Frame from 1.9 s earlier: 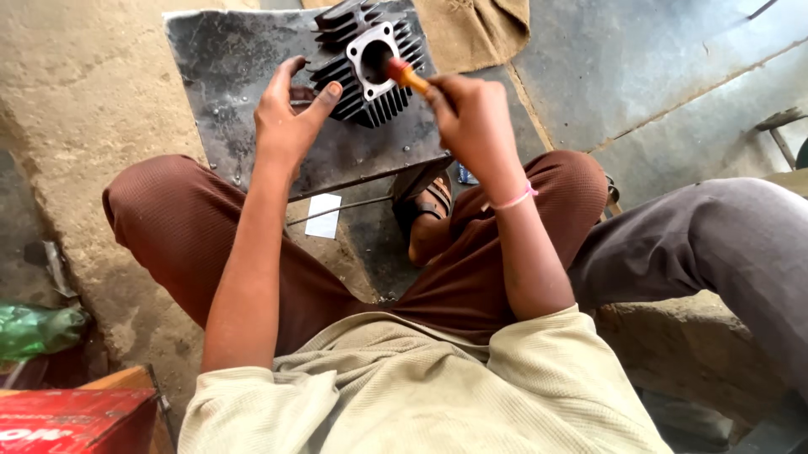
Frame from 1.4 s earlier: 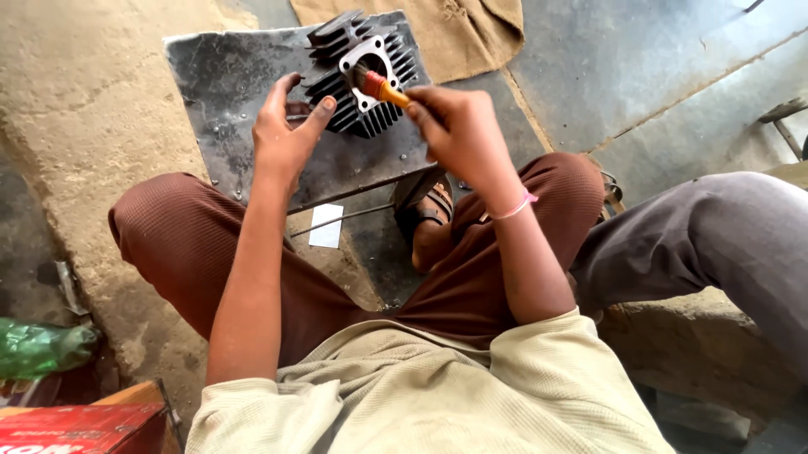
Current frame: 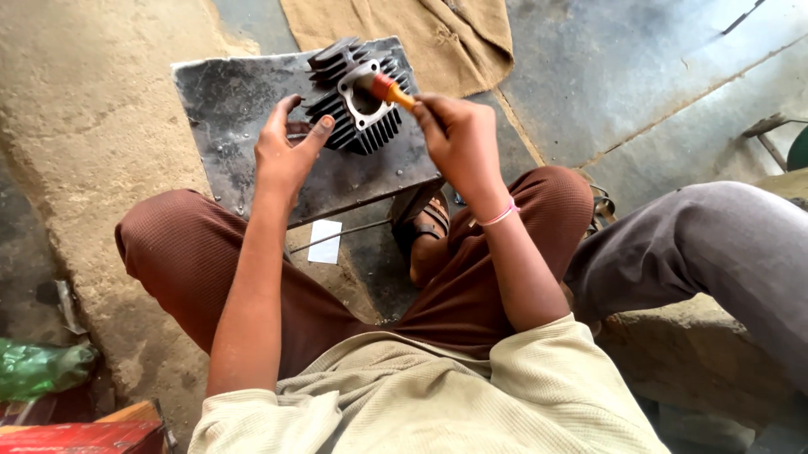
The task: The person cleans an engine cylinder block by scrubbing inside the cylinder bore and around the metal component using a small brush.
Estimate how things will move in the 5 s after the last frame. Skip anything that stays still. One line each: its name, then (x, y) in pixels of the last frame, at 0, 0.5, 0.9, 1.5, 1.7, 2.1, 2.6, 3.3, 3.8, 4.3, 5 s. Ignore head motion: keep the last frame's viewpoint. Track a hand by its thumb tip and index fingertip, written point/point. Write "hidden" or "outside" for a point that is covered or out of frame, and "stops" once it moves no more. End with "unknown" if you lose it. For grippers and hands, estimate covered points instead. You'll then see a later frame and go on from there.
small brush with orange handle and red band: (388, 90) (391, 85) (381, 98) (400, 96) (383, 97) (406, 94) (385, 113) (394, 106) (385, 111) (369, 122) (395, 114)
right hand: (412, 113)/(410, 101) (416, 113)/(412, 103) (414, 116)/(413, 103) (424, 109)/(425, 100) (411, 119)/(406, 109) (427, 116)/(424, 106) (418, 115)/(416, 107) (417, 128)/(415, 121) (410, 119)/(408, 113) (412, 125)/(413, 116) (420, 124)/(422, 117)

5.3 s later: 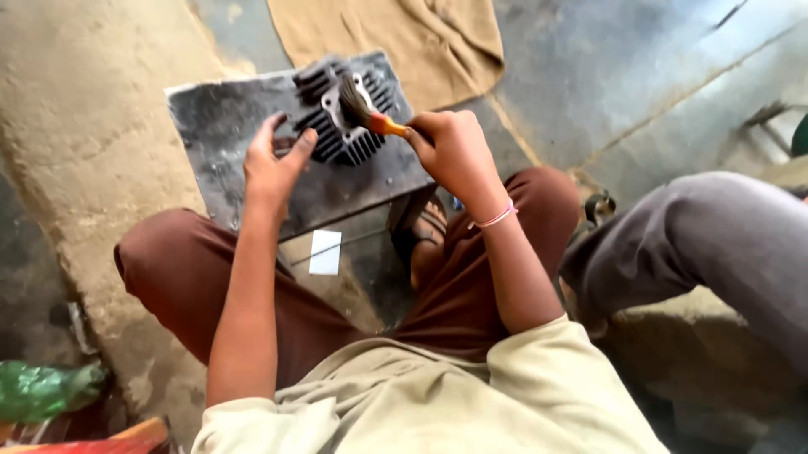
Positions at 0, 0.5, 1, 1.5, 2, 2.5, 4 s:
small brush with orange handle and red band: (381, 124) (372, 129) (383, 123) (374, 127) (362, 118) (380, 120) (379, 127)
right hand: (411, 136)/(410, 128) (394, 145)/(396, 141) (406, 140)/(404, 129) (395, 141)/(395, 131) (385, 136)/(384, 125) (406, 132)/(405, 126) (399, 139)/(399, 130)

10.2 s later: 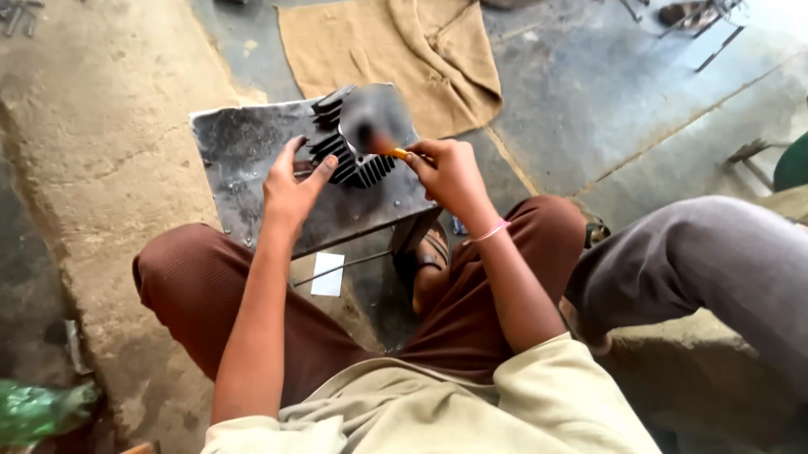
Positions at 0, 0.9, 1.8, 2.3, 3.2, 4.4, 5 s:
small brush with orange handle and red band: (384, 148) (392, 147) (405, 132) (384, 147) (374, 151) stops
right hand: (406, 159)/(404, 153) (418, 156)/(419, 149) (432, 146)/(428, 136) (415, 162)/(411, 150) (399, 167)/(397, 154) (408, 163)/(404, 154) (400, 164)/(400, 158)

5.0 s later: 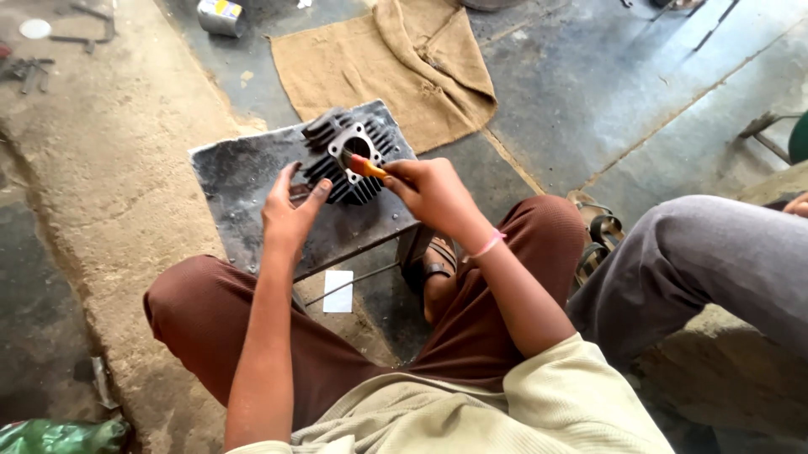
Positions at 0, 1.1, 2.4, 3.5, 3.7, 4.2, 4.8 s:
small brush with orange handle and red band: (362, 166) (376, 157) (375, 159) (371, 161) (371, 161) (370, 157) (374, 167)
right hand: (390, 177)/(390, 171) (405, 167)/(399, 158) (407, 167)/(402, 160) (398, 174)/(392, 164) (399, 173)/(394, 163) (399, 170)/(393, 161) (396, 175)/(392, 165)

